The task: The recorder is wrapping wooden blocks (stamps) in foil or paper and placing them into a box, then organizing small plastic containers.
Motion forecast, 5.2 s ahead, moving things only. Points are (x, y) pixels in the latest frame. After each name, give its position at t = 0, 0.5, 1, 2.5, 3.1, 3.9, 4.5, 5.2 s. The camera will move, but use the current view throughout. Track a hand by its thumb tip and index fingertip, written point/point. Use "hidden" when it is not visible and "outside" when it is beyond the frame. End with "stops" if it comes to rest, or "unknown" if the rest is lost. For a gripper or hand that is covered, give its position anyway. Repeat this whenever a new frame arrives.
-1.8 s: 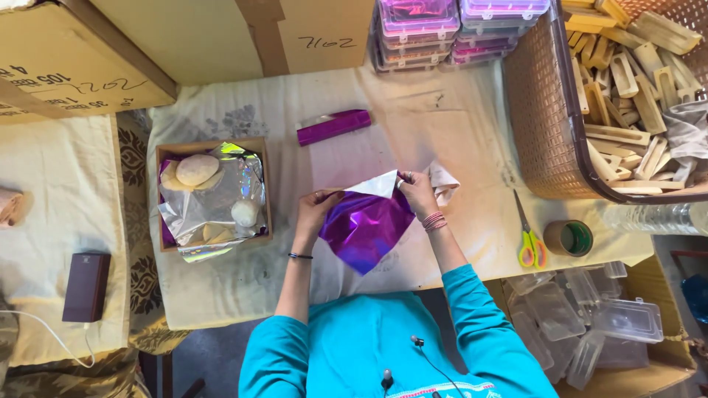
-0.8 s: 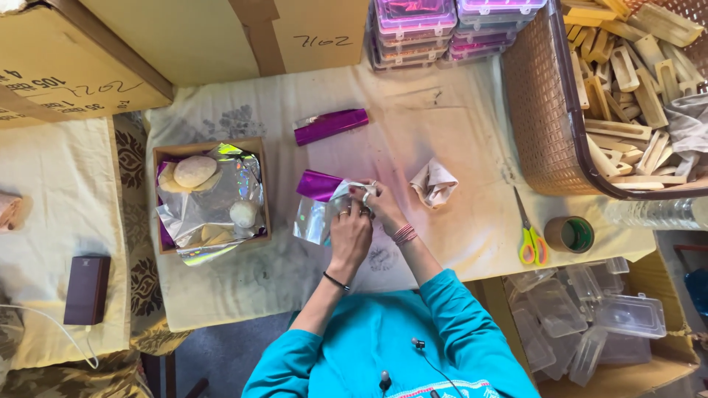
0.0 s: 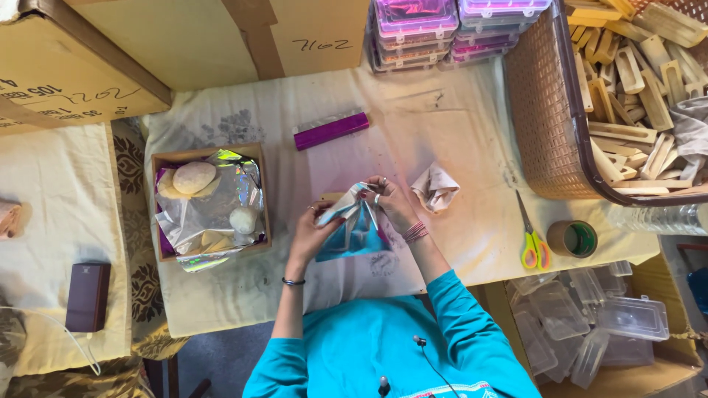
purple and silver foil sheet: (352, 224) (351, 244) (334, 240) (358, 179) (357, 182) stops
wooden block: (331, 198) (331, 198) (351, 198) (355, 194) (354, 197) (353, 201) hidden hidden
left hand: (342, 220)/(335, 204) (336, 217)/(318, 211) (315, 213)/(317, 201) (357, 243)/(346, 221) (346, 236)/(349, 230) (351, 232)/(351, 228) (341, 197)/(337, 190) (333, 190)/(322, 184)
right hand: (367, 194)/(364, 183) (349, 201)/(350, 192) (369, 209)/(360, 189) (376, 204)/(365, 186) (377, 204)/(367, 188) (371, 208)/(365, 189) (382, 193)/(381, 186) (382, 184)/(384, 175)

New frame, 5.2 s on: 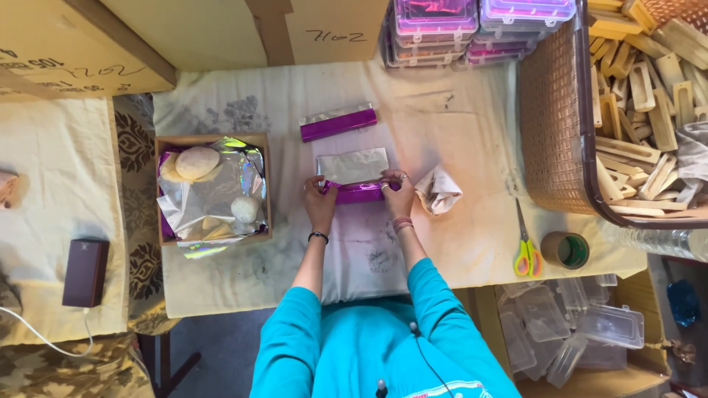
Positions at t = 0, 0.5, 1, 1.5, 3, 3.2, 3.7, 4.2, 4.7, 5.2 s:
left hand: (333, 185)/(322, 178) (333, 191)/(309, 179) (267, 247)/(241, 244) (211, 270)/(178, 282) (353, 209)/(347, 200) (354, 210)/(350, 195) (355, 211)/(353, 194) (354, 211)/(354, 196) (356, 211)/(357, 193) (355, 212)/(355, 189)
right hand: (383, 182)/(386, 173) (376, 186)/(380, 171) (359, 207)/(354, 190) (361, 206)/(357, 188) (375, 190)/(378, 159) (362, 184)/(369, 156) (375, 184)/(376, 167) (363, 191)/(364, 183) (376, 168)/(374, 164) (379, 172)/(376, 163)

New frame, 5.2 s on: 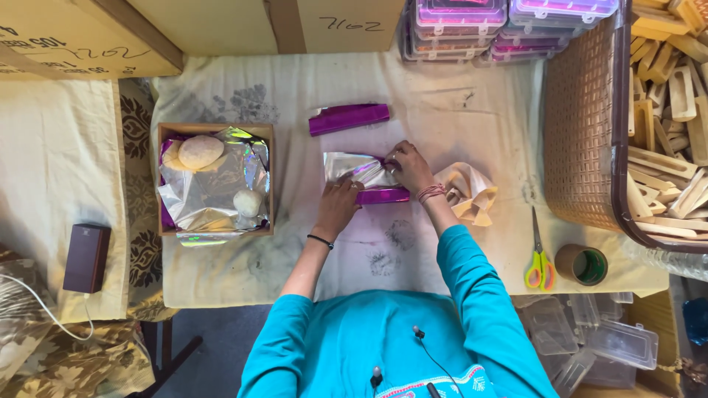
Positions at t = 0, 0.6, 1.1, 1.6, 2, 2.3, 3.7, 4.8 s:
purple and silver foil sheet: (366, 182) (378, 186) (370, 199) (374, 202) (369, 205) (373, 208) (374, 201) (375, 195)
left hand: (360, 208)/(361, 185) (361, 207)/(356, 187) (359, 214)/(344, 191) (359, 213)/(355, 196) (358, 215)/(349, 195) (348, 208)/(357, 200) (356, 203)/(357, 194) (357, 207)/(356, 188)
right hand: (388, 169)/(386, 159) (399, 160)/(399, 159) (397, 185)/(399, 182) (390, 225)/(407, 187) (393, 210)/(386, 193) (394, 214)/(386, 198) (389, 199)/(388, 193) (566, 336)/(582, 349)

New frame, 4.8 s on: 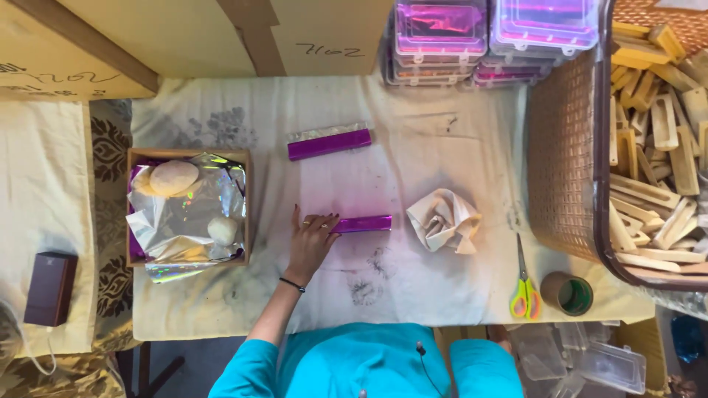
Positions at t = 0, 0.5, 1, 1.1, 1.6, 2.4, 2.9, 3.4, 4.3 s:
purple and silver foil sheet: (356, 224) (355, 216) (342, 162) (342, 161) (341, 169) (336, 156) (332, 162) stops
clear plastic hinged box: hidden hidden (593, 360) (572, 328) (444, 236) (425, 241) (413, 236) (365, 248) (343, 285)
left hand: (339, 237)/(338, 218) (335, 230)/(334, 212) (322, 172)/(320, 158) (319, 168)/(317, 159) (319, 182)/(318, 164) (315, 159)/(314, 155) (323, 170)/(303, 162) (339, 243)/(368, 235) (332, 250)/(355, 260)

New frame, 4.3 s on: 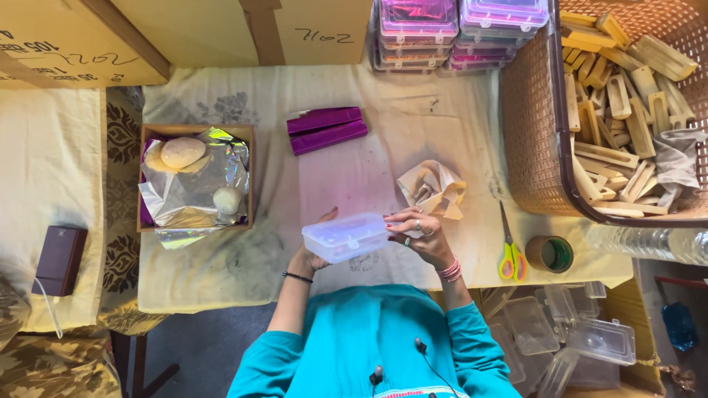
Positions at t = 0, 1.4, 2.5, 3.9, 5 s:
cream wiping cloth: (433, 189) (433, 189) (365, 180) (337, 221) (365, 226)
clear plastic hinged box: (346, 237) (372, 232) (347, 211) (356, 199) (345, 203)
left hand: (334, 213)/(356, 222) (345, 233)/(344, 206) (335, 215)/(323, 194) (316, 209)/(310, 191) (321, 213)/(305, 192)
right hand: (390, 242)/(388, 230) (401, 218)/(401, 216) (362, 205)/(353, 181) (338, 244)/(332, 232) (386, 230)/(381, 225)

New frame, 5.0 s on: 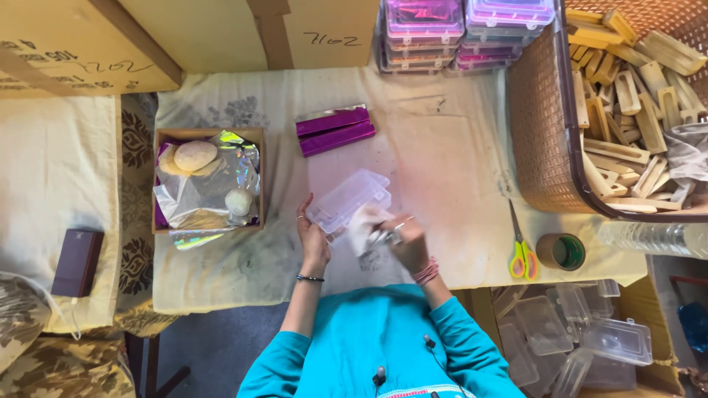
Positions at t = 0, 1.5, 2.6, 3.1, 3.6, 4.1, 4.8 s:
cream wiping cloth: (368, 227) (361, 241) (356, 204) (383, 196) (420, 190) (350, 200) (362, 214)
clear plastic hinged box: (348, 205) (375, 197) (354, 202) (373, 199) (374, 205) (372, 202) (354, 189)
left hand: (324, 215)/(309, 195) (336, 201)/(346, 205) (335, 212)/(345, 206) (363, 218)/(360, 190) (342, 210)/(347, 207) (321, 217)/(345, 234) (311, 203)/(328, 188)
right hand: (390, 230)/(384, 225) (357, 232)/(356, 232) (381, 205)/(378, 183) (378, 211)/(378, 194) (421, 190)/(413, 191) (350, 219)/(340, 197) (354, 229)/(353, 206)

